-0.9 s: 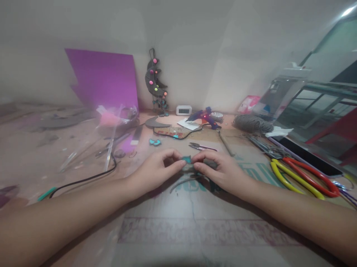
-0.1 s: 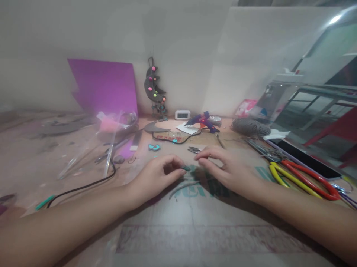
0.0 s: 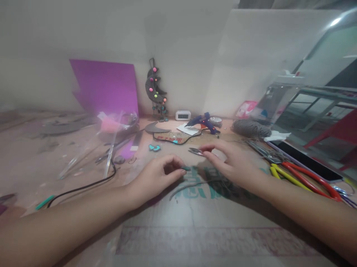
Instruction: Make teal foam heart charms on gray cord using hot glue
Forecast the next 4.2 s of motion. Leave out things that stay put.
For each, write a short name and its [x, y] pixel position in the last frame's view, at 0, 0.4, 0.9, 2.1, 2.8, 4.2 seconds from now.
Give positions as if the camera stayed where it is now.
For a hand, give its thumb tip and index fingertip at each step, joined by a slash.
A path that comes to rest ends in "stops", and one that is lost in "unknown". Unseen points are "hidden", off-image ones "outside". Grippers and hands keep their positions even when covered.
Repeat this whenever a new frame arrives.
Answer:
teal foam heart: [186, 168] [183, 161] [184, 162] [186, 166] hidden hidden
small metal thread snips: [198, 152] [197, 154] [203, 152] [197, 164] [191, 169] [189, 172]
left hand: [184, 171]/[183, 171] [184, 164]/[179, 171] [184, 163]/[180, 170] [184, 168]/[182, 174] [182, 170]/[180, 172] [179, 167]/[183, 169]
right hand: [203, 154]/[198, 151] [202, 154]/[199, 154] [208, 155]/[200, 149] [199, 168]/[191, 157] [196, 175]/[190, 162] [199, 175]/[187, 165]

